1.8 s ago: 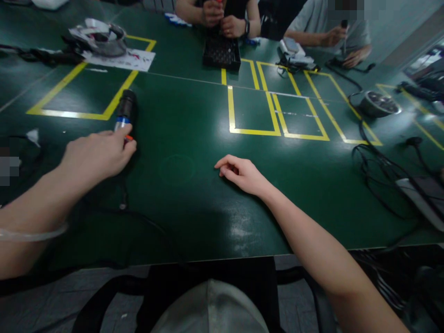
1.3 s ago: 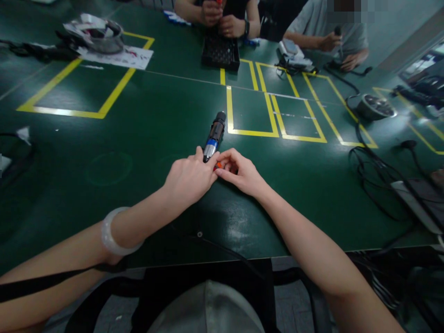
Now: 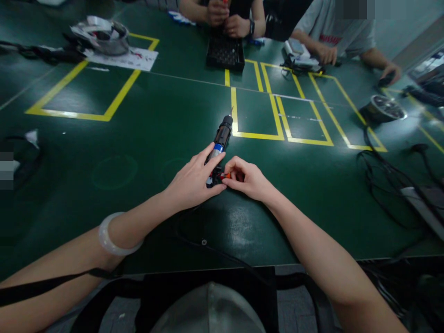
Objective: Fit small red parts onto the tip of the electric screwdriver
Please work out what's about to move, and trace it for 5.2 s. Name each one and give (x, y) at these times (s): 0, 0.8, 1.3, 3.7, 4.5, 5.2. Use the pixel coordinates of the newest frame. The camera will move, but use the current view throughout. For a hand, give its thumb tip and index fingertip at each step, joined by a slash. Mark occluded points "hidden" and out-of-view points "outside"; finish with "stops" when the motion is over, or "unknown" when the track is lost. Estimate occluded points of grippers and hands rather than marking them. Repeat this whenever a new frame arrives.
black and blue corded electric screwdriver: (219, 148) (218, 148) (218, 148) (85, 103) (202, 142) (202, 143)
small red part: (228, 176) (223, 178) (221, 178) (94, 120) (216, 171) (227, 171)
left hand: (224, 184)/(223, 155) (223, 187)/(222, 154) (223, 184)/(223, 157) (114, 123)/(96, 112) (220, 174)/(221, 163) (211, 173)/(219, 150)
right hand: (222, 182)/(228, 177) (224, 183)/(224, 179) (223, 181)/(221, 179) (225, 175)/(221, 177) (222, 177)/(224, 174) (229, 172)/(226, 167)

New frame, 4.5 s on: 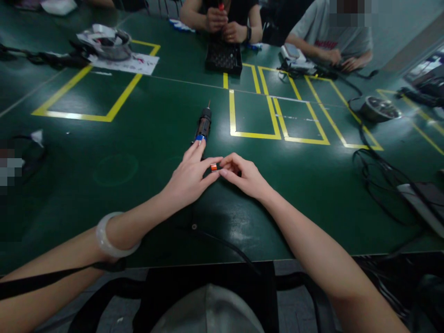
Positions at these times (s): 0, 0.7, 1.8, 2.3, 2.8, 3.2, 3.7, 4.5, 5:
black and blue corded electric screwdriver: (201, 140) (201, 140) (205, 143) (209, 145) (207, 145) (207, 145) (208, 146) (160, 134) (139, 128)
small red part: (214, 167) (225, 168) (222, 166) (221, 170) (221, 171) (219, 172) (217, 173) (164, 160) (142, 150)
left hand: (218, 171)/(219, 161) (210, 170)/(217, 147) (201, 160)/(211, 148) (204, 164)/(215, 153) (212, 172)/(215, 154) (217, 179)/(217, 156) (220, 179)/(217, 159) (169, 164)/(165, 153) unknown

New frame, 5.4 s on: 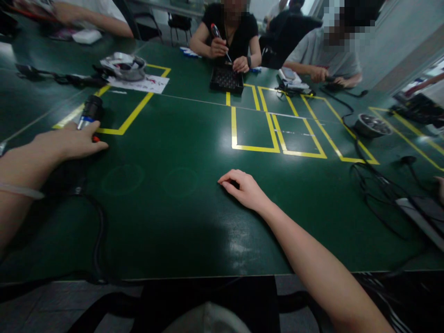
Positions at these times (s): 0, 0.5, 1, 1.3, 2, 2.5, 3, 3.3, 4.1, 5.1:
black and blue corded electric screwdriver: (133, 136) (115, 130) (222, 158) (226, 160) (224, 160) (224, 160) (223, 161) (223, 160) (163, 139) (105, 122)
small red part: (134, 155) (116, 146) (221, 179) (221, 181) (223, 186) (226, 186) (223, 187) (222, 186) (161, 161) (113, 141)
right hand: (223, 184)/(219, 185) (223, 183)/(219, 185) (223, 180)/(223, 179) (220, 185)/(226, 183) (224, 190)/(225, 188) (224, 189)/(228, 185) (221, 187)/(227, 186) (223, 186)/(226, 185) (226, 184)/(223, 182) (225, 184)/(221, 186)

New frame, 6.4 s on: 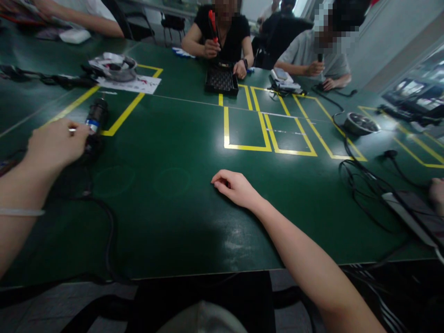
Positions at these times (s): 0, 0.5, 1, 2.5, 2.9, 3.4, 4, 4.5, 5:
black and blue corded electric screwdriver: (92, 123) (97, 124) (167, 150) (210, 165) stops
small red part: hidden hidden hidden (215, 180) (217, 180) (216, 187) (216, 192) (214, 193) (211, 192)
left hand: (93, 130)/(84, 134) (98, 127)/(95, 128) (177, 160)/(176, 162) (211, 185)/(211, 178) (211, 190)/(212, 171) (207, 196)/(211, 168) stops
right hand: (217, 184)/(214, 186) (217, 184)/(214, 187) (216, 184)/(213, 185) (213, 186)/(215, 178) (215, 187)/(218, 180) (217, 196)/(217, 187) (217, 199)/(218, 193) (214, 197)/(215, 194) (211, 196)/(213, 193)

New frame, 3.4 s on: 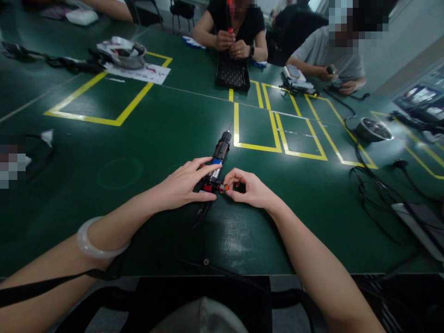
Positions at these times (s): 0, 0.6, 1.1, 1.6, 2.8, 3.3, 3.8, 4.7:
black and blue corded electric screwdriver: (217, 163) (217, 163) (217, 163) (217, 163) (162, 141) (81, 110) (80, 109) (215, 156)
small red part: (226, 187) (225, 192) (223, 192) (221, 191) (163, 164) hidden hidden (217, 174)
left hand: (215, 195)/(220, 166) (215, 195)/(220, 166) (216, 197)/(220, 166) (217, 198)/(221, 167) (168, 165)/(168, 149) (111, 131)/(81, 113) (113, 128)/(84, 126) (218, 173)/(207, 172)
right hand: (227, 195)/(226, 187) (226, 199)/(227, 193) (223, 197)/(224, 193) (220, 195)/(222, 192) (229, 183)/(223, 179) (228, 183)/(223, 182) (227, 183)/(222, 184) (230, 180)/(226, 179)

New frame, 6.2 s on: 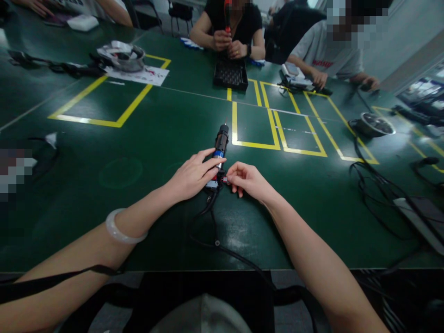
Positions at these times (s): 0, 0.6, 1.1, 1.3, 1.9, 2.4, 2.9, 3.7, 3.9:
black and blue corded electric screwdriver: (219, 154) (219, 155) (219, 154) (220, 155) (218, 154) (185, 142) (108, 114) (97, 111) (99, 113)
small red part: (226, 179) (225, 180) (223, 179) (222, 179) (218, 179) (184, 165) (113, 131) hidden hidden
left hand: (217, 169)/(224, 161) (217, 170)/(224, 161) (217, 170)/(224, 161) (217, 170)/(225, 162) (225, 182)/(222, 168) (190, 169)/(188, 155) (127, 133)/(119, 126) (113, 123)/(100, 121) (112, 122)/(95, 119)

